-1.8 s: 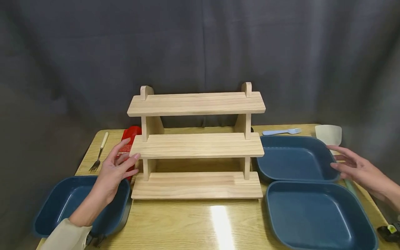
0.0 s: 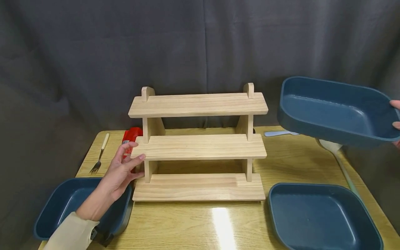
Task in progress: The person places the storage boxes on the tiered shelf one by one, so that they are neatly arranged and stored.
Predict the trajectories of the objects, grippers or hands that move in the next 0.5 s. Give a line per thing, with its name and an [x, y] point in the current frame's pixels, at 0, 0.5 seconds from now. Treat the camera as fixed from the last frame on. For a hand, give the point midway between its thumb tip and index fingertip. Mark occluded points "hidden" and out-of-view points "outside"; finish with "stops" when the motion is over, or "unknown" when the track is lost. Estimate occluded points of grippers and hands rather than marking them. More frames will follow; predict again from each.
dark blue storage box: [318, 116] [305, 88]

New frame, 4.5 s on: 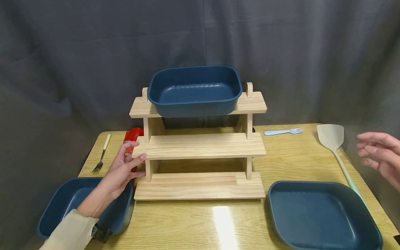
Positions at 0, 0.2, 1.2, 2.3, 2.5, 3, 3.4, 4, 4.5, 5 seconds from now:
dark blue storage box: [322, 216] [322, 216] [322, 214] [332, 207] [330, 198] [325, 179] [321, 160] [272, 152] [241, 150] [215, 151]
right hand: [353, 142] [360, 155] [348, 195] [363, 189] unknown

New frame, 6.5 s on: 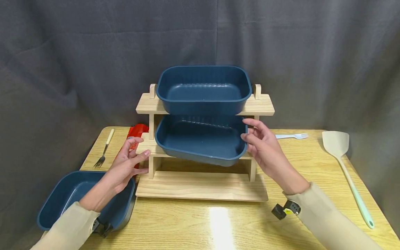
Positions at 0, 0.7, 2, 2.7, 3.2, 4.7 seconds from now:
left hand: [150, 144] [151, 144] [151, 144] [151, 143] [138, 140] [64, 163]
right hand: [241, 128] [240, 143] [241, 130] [247, 128] [259, 134] [261, 142]

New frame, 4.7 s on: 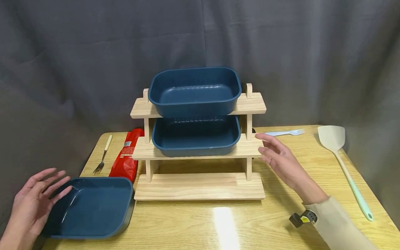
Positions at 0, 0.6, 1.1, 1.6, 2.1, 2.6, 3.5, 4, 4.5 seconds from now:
dark blue storage box: [88, 208] [88, 208] [88, 208] [90, 208] [82, 212] [79, 207] [106, 208] [130, 208] [154, 202]
left hand: [63, 169] [57, 177] [68, 182] [76, 186] [61, 190] [50, 188] [77, 185] [99, 184] [123, 177]

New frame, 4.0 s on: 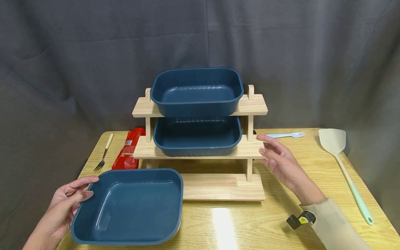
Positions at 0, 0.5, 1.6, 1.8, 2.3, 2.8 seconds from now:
dark blue storage box: [130, 206] [154, 201] [195, 194] [196, 193] [198, 189] hidden
left hand: [100, 182] [124, 176] [161, 174] [162, 173] [164, 169] unknown

